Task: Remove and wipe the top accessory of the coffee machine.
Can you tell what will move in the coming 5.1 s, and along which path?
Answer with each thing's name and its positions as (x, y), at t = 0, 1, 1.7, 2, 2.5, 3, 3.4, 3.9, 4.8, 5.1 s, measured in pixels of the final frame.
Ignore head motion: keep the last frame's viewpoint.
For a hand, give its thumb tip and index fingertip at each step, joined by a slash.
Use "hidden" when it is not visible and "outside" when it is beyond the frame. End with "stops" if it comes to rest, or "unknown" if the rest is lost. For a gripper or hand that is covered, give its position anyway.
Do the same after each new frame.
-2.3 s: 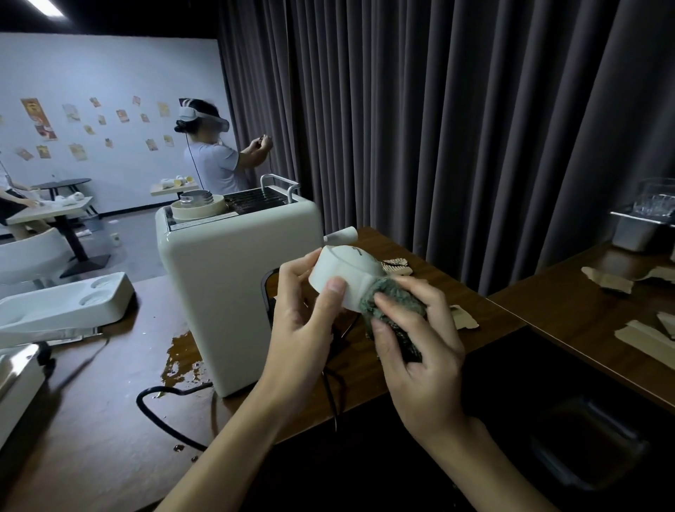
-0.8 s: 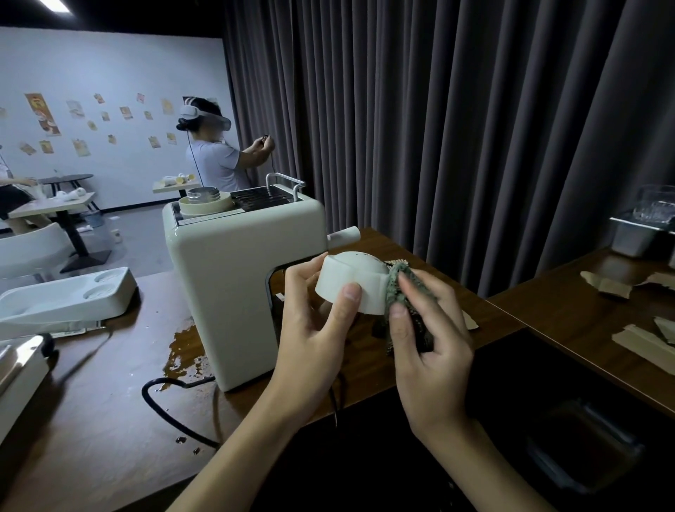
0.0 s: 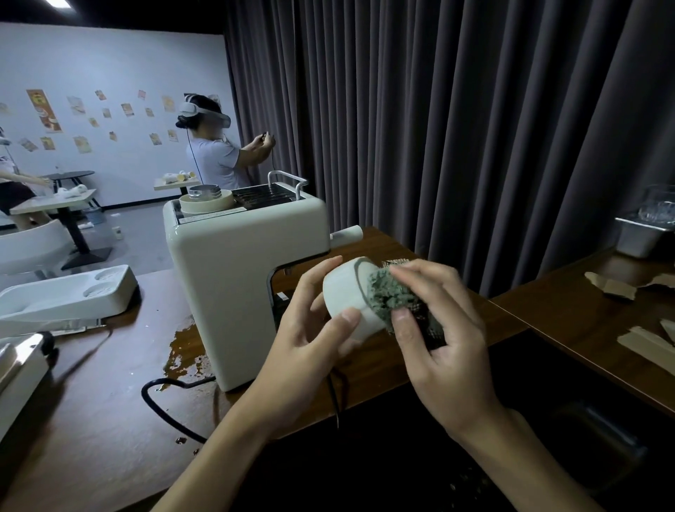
white round cap: (353, 297) (335, 278) (355, 301) (351, 302) (347, 290) (340, 277) (312, 269) (168, 190) (192, 177) (198, 181)
green cleaning cloth: (397, 296) (372, 288) (370, 281) (360, 279) (383, 300) (383, 287) (358, 290) (288, 209) (258, 192) (261, 193)
left hand: (355, 313)/(343, 261) (340, 299)/(329, 249) (366, 325)/(343, 267) (366, 333)/(336, 253) (348, 323)/(329, 247) (359, 302)/(319, 267) (337, 299)/(287, 264) (196, 210)/(161, 167) (208, 183)/(188, 170) (208, 189)/(195, 166)
right hand: (401, 303)/(389, 270) (371, 303)/(356, 274) (372, 296)/(343, 269) (368, 296)/(335, 273) (376, 286)/(365, 249) (375, 285)/(379, 249) (357, 287)/(358, 246) (287, 216)/(268, 191) (248, 188)/(250, 186) (251, 189)/(252, 189)

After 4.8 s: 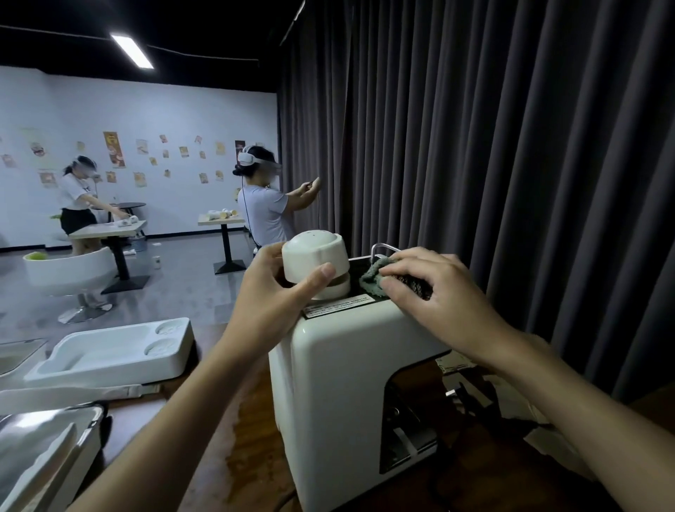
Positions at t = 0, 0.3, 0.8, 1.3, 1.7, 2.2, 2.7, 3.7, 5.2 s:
left hand: (338, 269)/(306, 246) (339, 276)/(312, 242) (333, 277)/(301, 221) (320, 263)/(293, 220) (336, 269)/(296, 227) (327, 267)/(294, 221) (314, 257)/(294, 219) (331, 271)/(294, 230) (338, 275)/(290, 223)

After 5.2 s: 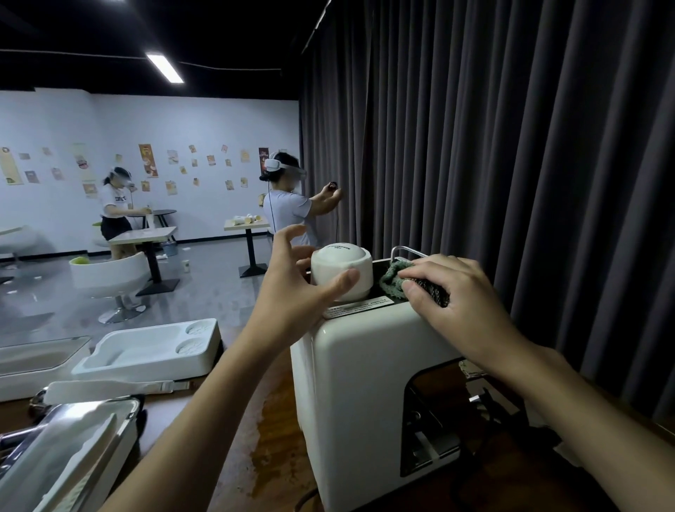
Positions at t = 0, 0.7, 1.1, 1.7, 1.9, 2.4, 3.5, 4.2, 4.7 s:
green cleaning cloth: (409, 284) (417, 287) (392, 270) (405, 286) (402, 286) hidden hidden (383, 269) (403, 282)
left hand: (357, 276)/(311, 227) (377, 304)/(343, 238) (373, 306)/(342, 237) (371, 305)/(341, 237) (370, 305)/(341, 238) (361, 306)/(337, 238) (350, 302)/(331, 241) (344, 299)/(330, 241) (340, 357)/(333, 241)
right hand: (406, 280)/(396, 277) (436, 291)/(397, 279) (389, 270)/(372, 262) (407, 286)/(380, 271) (401, 281)/(377, 273) (367, 262)/(354, 260) (366, 266)/(354, 273) (383, 259)/(360, 264) (416, 278)/(390, 266)

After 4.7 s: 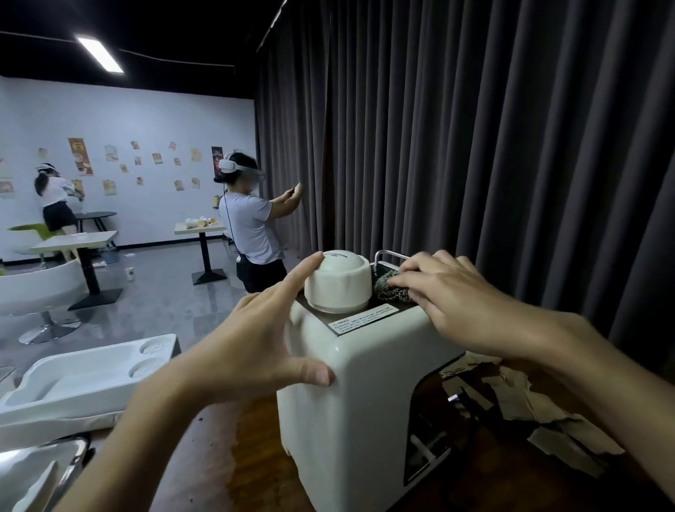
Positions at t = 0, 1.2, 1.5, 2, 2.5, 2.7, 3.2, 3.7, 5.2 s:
green cleaning cloth: (392, 288) (408, 330) (350, 337) (344, 259) (335, 279) (337, 278) (320, 294) (363, 317) (313, 317)
white coffee machine: (365, 389) (376, 401) (376, 401) (376, 401) (376, 401) (376, 401) (378, 396) (397, 396) (381, 377)
left hand: (342, 376)/(322, 248) (394, 352)/(381, 291) (340, 339)/(342, 284) (341, 262)/(347, 237) (335, 285)/(354, 282) (336, 285)/(352, 269) (336, 312)/(326, 278) (373, 334)/(367, 300) (320, 326)/(327, 298)
right hand: (406, 284)/(377, 272) (390, 337)/(405, 309) (337, 360)/(320, 305) (380, 325)/(391, 253) (379, 334)/(390, 255) (379, 338)/(389, 256) (412, 372)/(415, 253) (437, 387)/(420, 272) (412, 347)/(456, 277)

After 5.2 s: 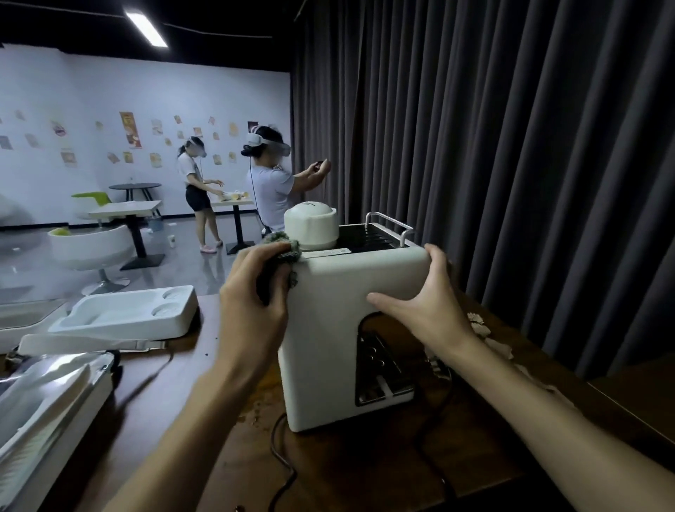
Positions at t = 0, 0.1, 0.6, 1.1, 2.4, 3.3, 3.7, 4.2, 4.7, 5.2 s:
green cleaning cloth: (277, 261) (256, 252) (277, 285) (286, 281) (313, 246) (322, 284) (332, 289) (367, 288) (348, 293) (332, 295)
white coffee machine: (343, 322) (336, 325) (331, 333) (333, 326) (313, 330) stops
left hand: (284, 270)/(290, 245) (263, 262)/(271, 236) (278, 299)/(283, 271) (288, 281)/(295, 261) (317, 245)/(300, 236) (280, 250)/(295, 238) (285, 261)/(293, 238) (291, 270)/(293, 239) (291, 265)/(293, 243) (290, 279)/(289, 249)
right hand: (369, 297)/(422, 240) (365, 304)/(406, 253) (403, 239)/(391, 220) (368, 237)/(365, 248) (313, 275)/(317, 220) (317, 301)/(325, 282) (324, 294)/(336, 286) (362, 294)/(371, 289) (348, 305)/(353, 301) (341, 304)/(337, 296)

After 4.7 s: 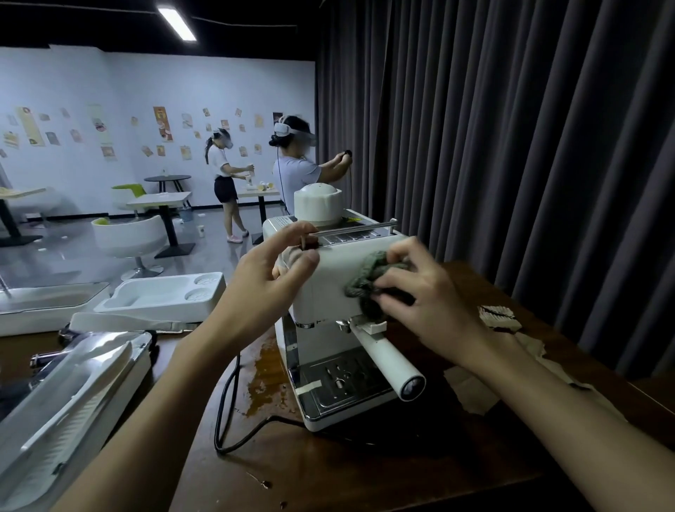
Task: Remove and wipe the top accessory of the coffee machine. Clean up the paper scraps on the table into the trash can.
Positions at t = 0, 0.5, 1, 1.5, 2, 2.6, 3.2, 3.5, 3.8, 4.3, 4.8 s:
green cleaning cloth: (374, 281) (359, 282) (413, 267) (387, 276) (406, 320) (414, 420) hidden hidden hidden hidden hidden
white coffee machine: (340, 315) (340, 315) (336, 314) (322, 309) (327, 310) (324, 309) (324, 309) (325, 306) stops
left hand: (319, 250)/(321, 229) (318, 265)/(317, 235) (321, 283)/(299, 221) (282, 277)/(270, 224) (285, 310)/(262, 252) (362, 445)/(366, 427) (331, 430)/(325, 417) (321, 424)/(285, 380) (317, 436)/(280, 377) (304, 455)/(277, 376) (301, 436)/(281, 380)
right hand: (375, 293)/(380, 288) (368, 291)/(364, 283) (410, 267)/(407, 246) (385, 275)/(381, 253) (402, 319)/(396, 301) (411, 410)/(407, 395) (361, 411)/(371, 374) (342, 417)/(359, 367) (341, 412)/(359, 371) (346, 410)/(357, 365) (349, 409)/(359, 373)

